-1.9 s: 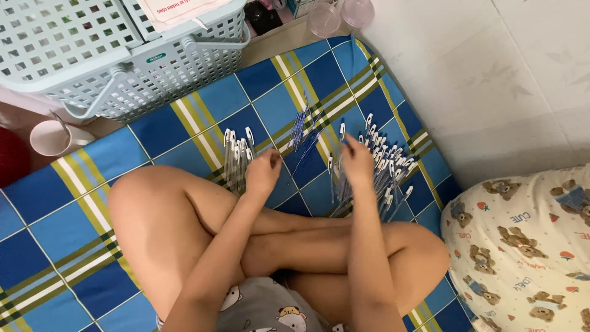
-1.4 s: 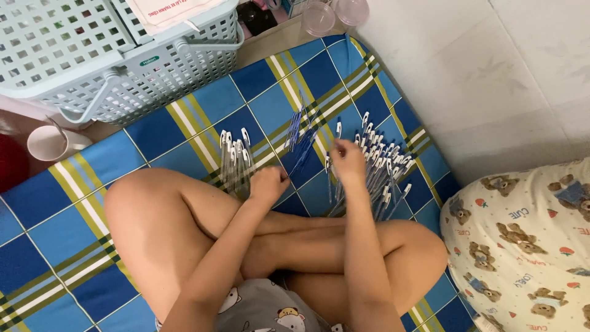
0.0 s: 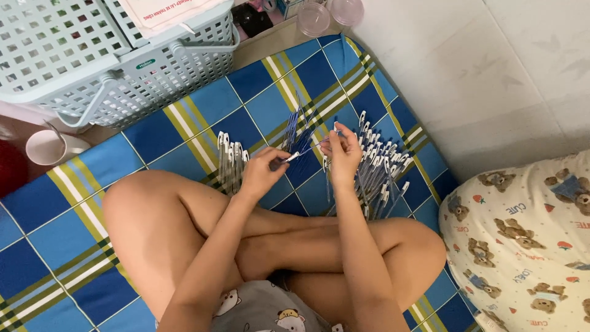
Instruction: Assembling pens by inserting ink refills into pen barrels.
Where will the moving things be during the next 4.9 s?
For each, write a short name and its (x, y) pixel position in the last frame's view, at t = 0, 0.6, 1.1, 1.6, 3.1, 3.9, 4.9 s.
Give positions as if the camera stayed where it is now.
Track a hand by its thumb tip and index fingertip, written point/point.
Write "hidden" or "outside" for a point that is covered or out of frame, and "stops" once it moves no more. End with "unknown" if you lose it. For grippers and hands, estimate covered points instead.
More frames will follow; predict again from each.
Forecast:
clear pen barrel with white clip: (282, 161) (281, 160) (282, 162) (283, 161) (328, 163) hidden hidden
clear pen barrel with white clip: (244, 168) (244, 168) (244, 168) (244, 168) (244, 168) (245, 167) (280, 170)
left hand: (287, 165)/(290, 155) (286, 162)/(287, 153) (286, 163)/(287, 154) (287, 163)/(288, 154) (308, 155)/(306, 151) (255, 170)/(252, 165) (281, 176)/(282, 166)
right hand: (332, 132)/(335, 125) (314, 139)/(314, 137) (304, 166)/(310, 158) (320, 144)/(320, 135) (327, 139)/(328, 137) (315, 150)/(316, 147) (314, 148)/(318, 146)

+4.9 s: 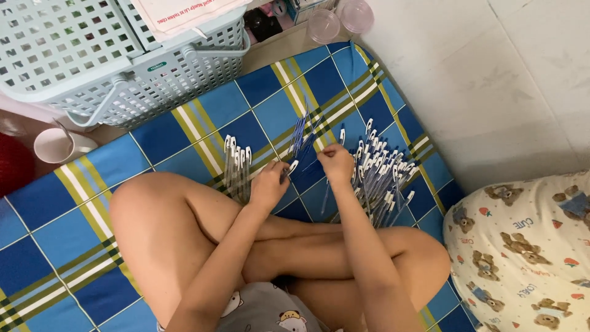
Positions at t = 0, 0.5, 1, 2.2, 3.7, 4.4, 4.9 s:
left hand: (286, 178)/(288, 169) (288, 177)/(290, 169) (288, 176)/(290, 168) (289, 176)/(289, 167) (290, 174)/(291, 166) (294, 174)/(297, 168) (299, 181)/(301, 171)
right hand: (320, 152)/(324, 150) (320, 153)/(328, 148) (325, 144)/(335, 132) (304, 209)/(305, 211) (322, 149)/(314, 154) (314, 153)/(315, 149) (313, 155)/(312, 157)

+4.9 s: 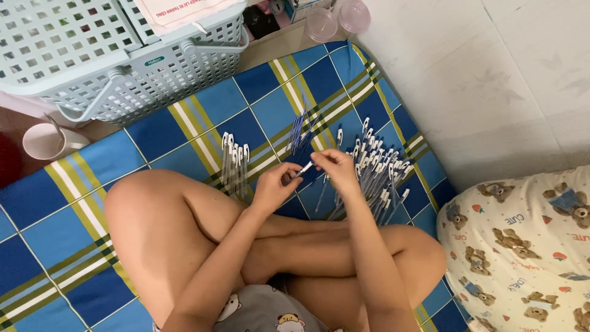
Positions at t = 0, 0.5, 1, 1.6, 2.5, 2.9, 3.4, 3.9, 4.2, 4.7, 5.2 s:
clear pen barrel with white clip: (297, 173) (329, 167) hidden hidden hidden hidden hidden hidden hidden hidden hidden
clear pen barrel with white clip: (245, 167) (245, 167) (247, 163) (268, 159) (277, 172) (280, 174) (288, 174) stops
thin blue ink refill: hidden hidden hidden hidden (297, 157) (300, 165) (311, 156) hidden hidden hidden hidden
left hand: (299, 178)/(301, 168) (309, 176)/(307, 168) (254, 168)/(250, 164) (269, 161)/(268, 152) (290, 175)/(287, 175) (298, 165)/(294, 179) (295, 172)/(295, 165) (293, 170)/(293, 163) (294, 171)/(293, 160) stops
right hand: (312, 153)/(312, 154) (327, 156)/(326, 154) (350, 154)/(359, 146) (293, 161)/(291, 158) (298, 148)/(299, 151) (305, 152)/(300, 153) (323, 143)/(327, 136) (315, 148)/(318, 147) (315, 166)/(317, 173) (316, 147)/(312, 146) (312, 146)/(313, 146)

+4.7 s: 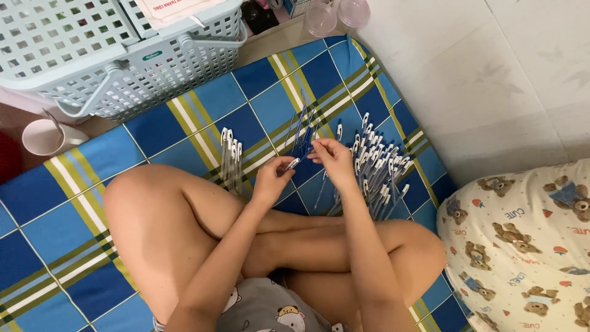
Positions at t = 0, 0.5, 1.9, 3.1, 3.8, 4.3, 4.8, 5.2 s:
clear pen barrel with white clip: (287, 168) (287, 170) (372, 163) hidden hidden hidden hidden hidden
clear pen barrel with white clip: (238, 165) (238, 165) (238, 165) (238, 159) (284, 168) stops
left hand: (293, 171)/(293, 159) (294, 172)/(294, 160) (291, 154)/(285, 156) (253, 160)/(243, 147) (287, 168)/(289, 163) stops
right hand: (316, 144)/(312, 142) (312, 142)/(312, 142) (363, 159)/(371, 147) (323, 139)/(328, 134) (332, 138)/(334, 129) (309, 144)/(304, 139) (306, 164)/(314, 152) (319, 144)/(318, 137)

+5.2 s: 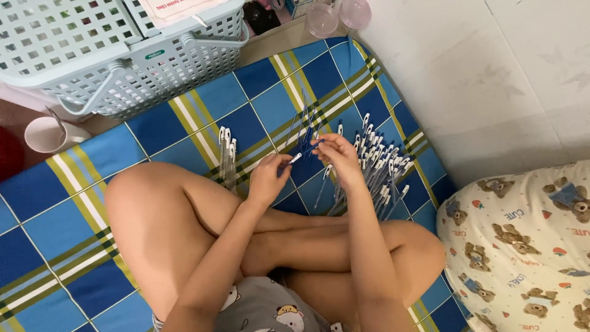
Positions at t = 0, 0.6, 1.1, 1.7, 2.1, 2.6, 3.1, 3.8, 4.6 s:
clear pen barrel with white clip: (287, 164) (286, 164) (288, 164) (325, 154) hidden hidden hidden hidden hidden
clear pen barrel with white clip: hidden hidden hidden hidden hidden (269, 154) (280, 160) (287, 163) (286, 162)
thin blue ink refill: hidden hidden hidden hidden hidden hidden (321, 153) (306, 149) hidden
left hand: (289, 167)/(291, 161) (288, 166)/(291, 161) (289, 166)/(291, 160) (285, 164)/(282, 160) (259, 169)/(246, 154) (272, 168)/(265, 154) (279, 167)/(281, 155) (284, 168)/(291, 160) (286, 168)/(290, 156)
right hand: (319, 144)/(318, 137) (316, 142)/(317, 141) (308, 148)/(312, 146) (319, 147)/(319, 139) (369, 151)/(374, 141) (316, 146)/(316, 144) (322, 149)/(328, 140) (312, 145)/(330, 124) (312, 159)/(318, 152)

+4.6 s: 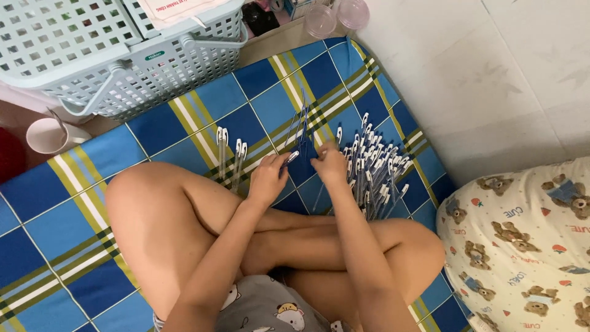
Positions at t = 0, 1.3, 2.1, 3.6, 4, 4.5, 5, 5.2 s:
clear pen barrel with white clip: (286, 162) (292, 166) (375, 165) hidden hidden hidden hidden hidden
clear pen barrel with white clip: (241, 165) (241, 165) (241, 162) (266, 155) (275, 161) stops
thin blue ink refill: hidden hidden hidden (288, 137) (300, 155) (305, 146) (301, 148) (300, 149)
left hand: (286, 169)/(290, 157) (293, 173)/(296, 161) (252, 158)/(250, 145) (268, 158)/(268, 152) (283, 158)/(283, 154) (287, 162)/(288, 155) stops
right hand: (312, 160)/(318, 152) (304, 149)/(301, 147) (371, 162)/(370, 152) (286, 139)/(293, 142) (303, 152)/(308, 143) (303, 145)/(328, 125) (312, 139)/(318, 129) (313, 138)/(316, 131)

